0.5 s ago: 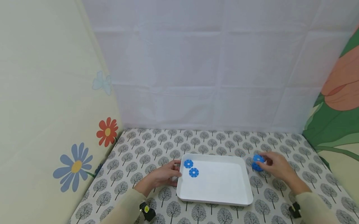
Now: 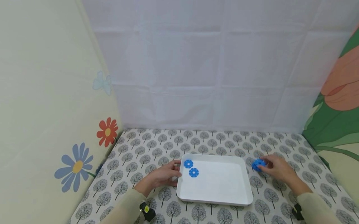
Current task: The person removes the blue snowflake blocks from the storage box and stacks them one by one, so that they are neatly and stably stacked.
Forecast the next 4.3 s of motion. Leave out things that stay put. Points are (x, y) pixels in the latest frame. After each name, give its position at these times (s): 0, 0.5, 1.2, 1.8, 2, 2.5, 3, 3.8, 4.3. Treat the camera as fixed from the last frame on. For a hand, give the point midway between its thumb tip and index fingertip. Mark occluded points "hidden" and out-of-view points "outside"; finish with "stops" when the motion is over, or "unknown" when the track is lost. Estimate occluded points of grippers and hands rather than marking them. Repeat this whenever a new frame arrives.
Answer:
right hand: (246, 163) (246, 165) (246, 165) (246, 155) (241, 152) (217, 154) (201, 157) (186, 164) (183, 170)

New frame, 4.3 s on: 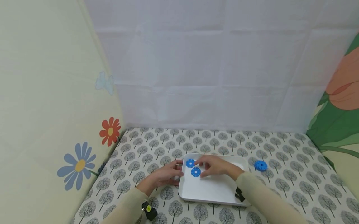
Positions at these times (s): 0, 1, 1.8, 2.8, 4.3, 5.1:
blue snowflake block: (196, 172) (196, 172) (197, 174) (197, 172) (248, 156) (264, 160)
right hand: (185, 169) (184, 172) (184, 173) (184, 171) (235, 155) (249, 159)

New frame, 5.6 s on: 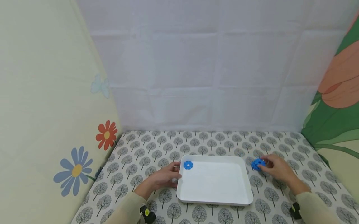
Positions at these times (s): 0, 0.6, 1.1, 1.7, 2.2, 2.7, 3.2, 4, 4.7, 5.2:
right hand: (246, 162) (246, 163) (244, 154) (218, 152) (203, 152) (192, 155) (184, 159) (177, 166) stops

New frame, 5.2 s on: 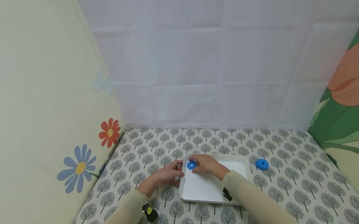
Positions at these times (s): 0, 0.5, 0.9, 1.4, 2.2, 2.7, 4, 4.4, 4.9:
blue snowflake block: (192, 165) (191, 166) (192, 166) (192, 167) (192, 167) (197, 159) (236, 151) (249, 151) (263, 154)
right hand: (178, 164) (179, 166) (179, 166) (179, 166) (179, 167) (185, 160) (224, 151) (235, 151) (249, 154)

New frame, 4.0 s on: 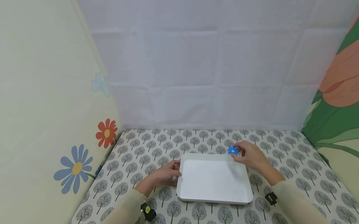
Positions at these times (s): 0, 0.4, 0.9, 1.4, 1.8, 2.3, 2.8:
blue snowflake block: (233, 151) (245, 151) (259, 154) (261, 159) (260, 161) stops
right hand: (220, 151) (232, 150) (245, 154) (247, 159) (247, 161) stops

